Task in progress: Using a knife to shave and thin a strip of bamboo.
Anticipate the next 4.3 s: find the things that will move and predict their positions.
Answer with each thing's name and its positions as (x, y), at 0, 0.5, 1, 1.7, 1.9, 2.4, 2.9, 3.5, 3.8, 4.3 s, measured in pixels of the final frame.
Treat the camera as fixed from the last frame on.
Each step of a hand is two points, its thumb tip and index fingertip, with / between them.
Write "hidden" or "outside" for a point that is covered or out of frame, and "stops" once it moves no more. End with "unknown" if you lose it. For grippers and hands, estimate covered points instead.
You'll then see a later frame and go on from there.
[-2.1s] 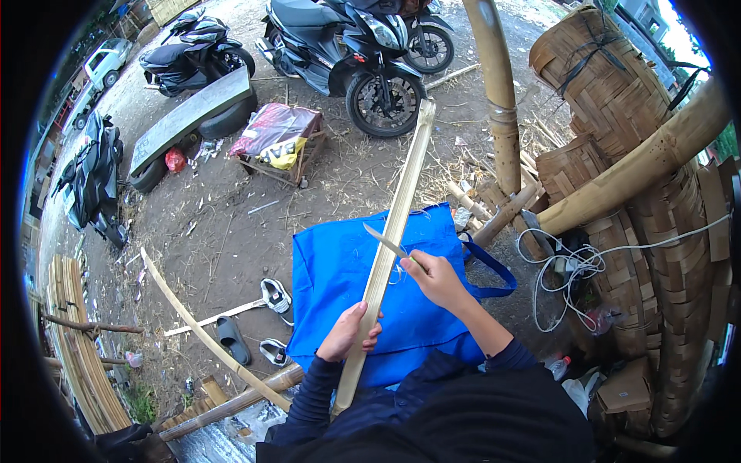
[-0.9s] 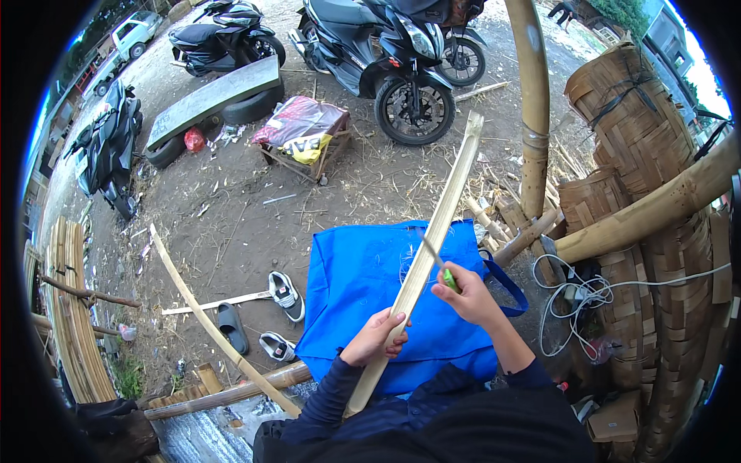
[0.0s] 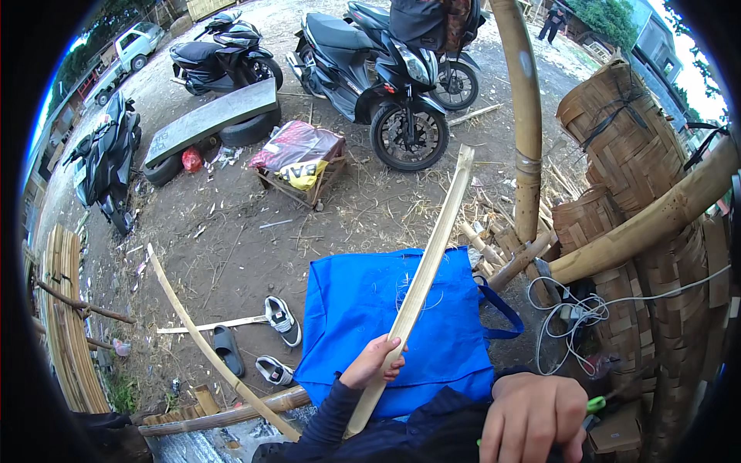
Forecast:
flat bamboo strip: (420, 287) (418, 284) (417, 289) (417, 284) (416, 285) (416, 292) (413, 295) (409, 299) (420, 303) (411, 298)
green-handled knife: (593, 405) (420, 306) (419, 316) (416, 315) (414, 315) (415, 315) (417, 309) (423, 293) (496, 231) (411, 320)
left hand: (399, 338)/(406, 349) (398, 338)/(403, 349) (406, 346)/(401, 345) (406, 347)/(399, 345) (405, 348)/(399, 345) (414, 352)/(403, 343) (414, 356)/(401, 346) (416, 351)/(404, 338) (413, 372)/(402, 363) (408, 353)/(398, 346)
right hand: (593, 437)/(562, 435) (428, 316)/(442, 320) (421, 326)/(431, 327) (420, 324)/(426, 327) (418, 325)/(426, 327) (421, 323)/(437, 317) (424, 318)/(441, 312) (430, 299)/(447, 295) (498, 242)/(500, 247) (421, 327)/(433, 324)

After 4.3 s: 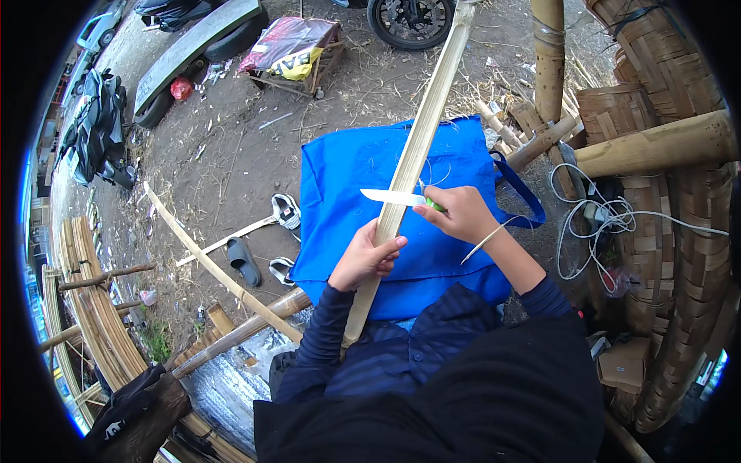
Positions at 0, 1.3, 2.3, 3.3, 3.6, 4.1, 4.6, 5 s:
green-handled knife: (409, 199) (416, 183) (415, 191) (405, 190) (406, 189) (421, 193) (441, 199) (438, 202)
left hand: (406, 239)/(396, 232) (404, 238)/(401, 230) (402, 235)/(396, 231) (410, 235)/(400, 215) (410, 237)/(399, 213) (385, 213)/(398, 232) (400, 220)/(395, 225) (410, 232)/(395, 223)
right hand: (419, 207)/(435, 205) (423, 192)/(443, 187) (424, 198)/(436, 198) (411, 200)/(431, 195) (411, 198)/(434, 197) (429, 205)/(454, 198) (446, 214)/(473, 218) (442, 216)/(467, 220)

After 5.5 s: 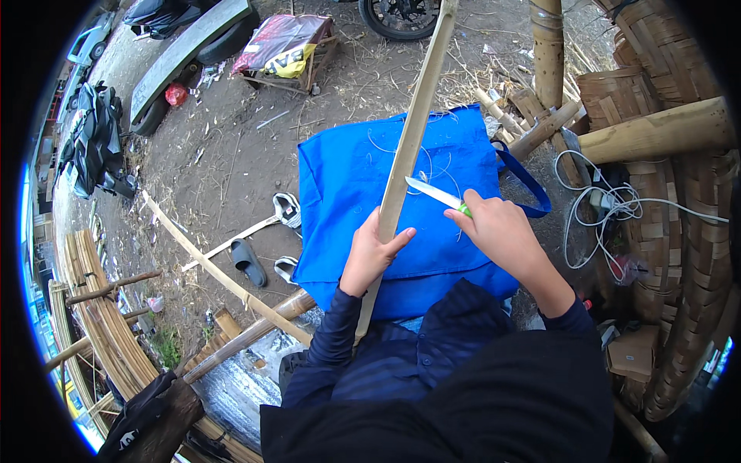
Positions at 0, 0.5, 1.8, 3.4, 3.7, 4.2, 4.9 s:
flat bamboo strip: (403, 166) (411, 166) (424, 174) (426, 184) (410, 177) (407, 171) (404, 174)
green-handled knife: (445, 198) (435, 197) (458, 109) (479, 75) (428, 164) (415, 193) (415, 140)
left hand: (414, 229)/(400, 218) (411, 227)/(405, 223) (427, 241)/(418, 219) (432, 246)/(417, 219) (420, 238)/(406, 213) stops
right hand: (452, 214)/(475, 212) (451, 212)/(465, 204) (466, 126)/(475, 123) (486, 97)/(492, 99) (445, 176)/(455, 174) (431, 189)/(441, 192) (434, 138)/(446, 146)

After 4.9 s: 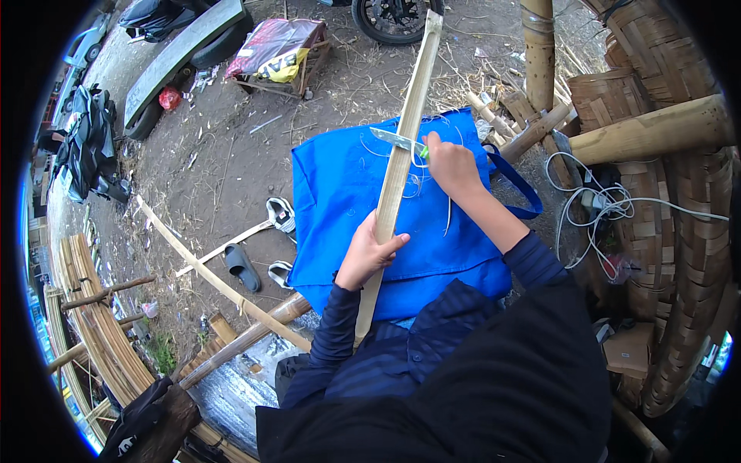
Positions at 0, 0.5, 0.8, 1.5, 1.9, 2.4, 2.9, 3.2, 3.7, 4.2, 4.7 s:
flat bamboo strip: (396, 177) (412, 179) (403, 179) (403, 173) (418, 181) (402, 174) (393, 188) (399, 184) stops
green-handled knife: (406, 144) (450, 65) (449, 99) (409, 180) (458, 74) (408, 190) (402, 174) (418, 119) (441, 61) (437, 57) (432, 69)
left hand: (410, 237)/(397, 213) (417, 247)/(405, 220) (411, 239)/(400, 221) (414, 239)/(404, 216) (424, 251)/(413, 225) (409, 240)/(400, 223) (410, 237)/(396, 218) (413, 238)/(399, 216) (416, 242)/(402, 217) (413, 240)/(401, 216) (410, 238)/(400, 216)
right hand: (425, 142)/(437, 149) (464, 80)/(467, 84) (443, 102)/(453, 112) (428, 172)/(437, 175) (475, 90)/(479, 92) (427, 194)/(438, 192) (424, 170)/(432, 174) (443, 125)/(446, 129) (460, 77)/(461, 82) (457, 69)/(457, 74) (447, 84)/(451, 88)

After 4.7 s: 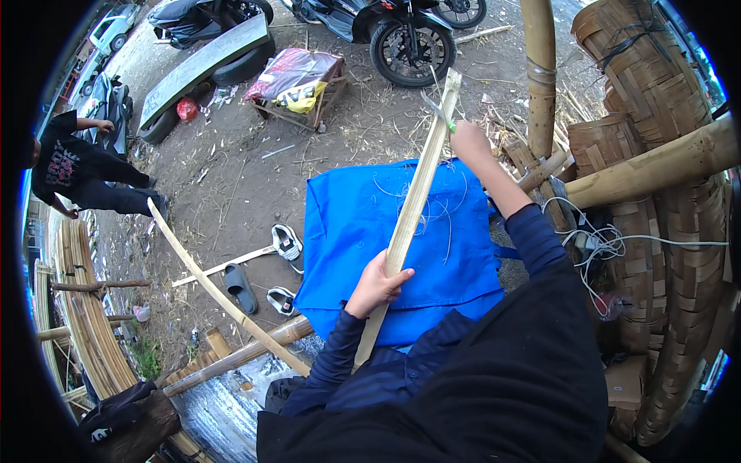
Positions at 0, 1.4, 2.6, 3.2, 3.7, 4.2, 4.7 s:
flat bamboo strip: (409, 220) (415, 218) (414, 216) (438, 224) (410, 218) (406, 212) (413, 214)
green-handled knife: (442, 116) (485, 219) (421, 235) (508, 112) (429, 222) (422, 197) (440, 138)
left hand: (414, 272)/(404, 252) (415, 267)/(411, 258) (420, 272)/(410, 246) (430, 288)/(424, 266) (416, 271)/(407, 250) (415, 268)/(403, 242) (419, 272)/(406, 244)
right hand: (455, 131)/(458, 135) (473, 211)/(483, 224) (434, 225)/(442, 231) (505, 129)/(508, 132) (441, 224)/(451, 228) (438, 195)/(446, 202) (459, 151)/(461, 151)

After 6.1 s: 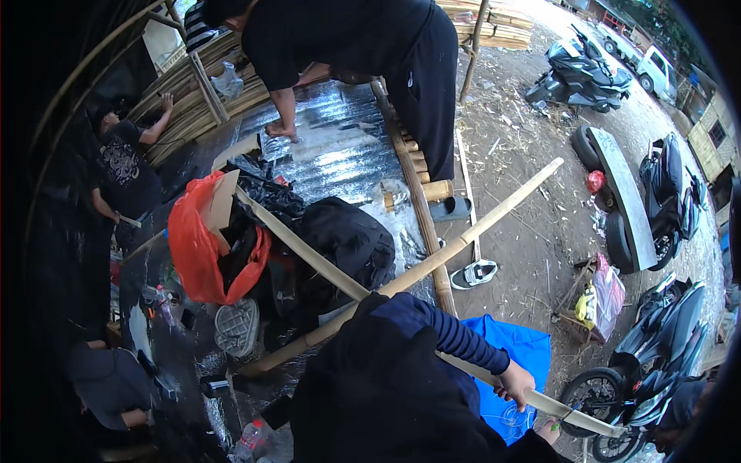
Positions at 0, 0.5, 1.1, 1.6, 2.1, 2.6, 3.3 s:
flat bamboo strip: (477, 372) (476, 381) (471, 394) (523, 423) (517, 421) stops
green-handled knife: (560, 421) (554, 428) (535, 441) (504, 424) (498, 422) (521, 442) (506, 422)
left hand: (517, 412)/(513, 403) (509, 420)/(506, 409) (498, 431)/(497, 423) (493, 419)/(493, 414) (483, 424)/(495, 414) stops
right hand: (552, 424)/(548, 424) (535, 432)/(531, 434) (530, 434)/(528, 434) (496, 431)/(494, 435) (501, 432)/(492, 437) (512, 443)/(508, 447) (509, 433)/(505, 437)

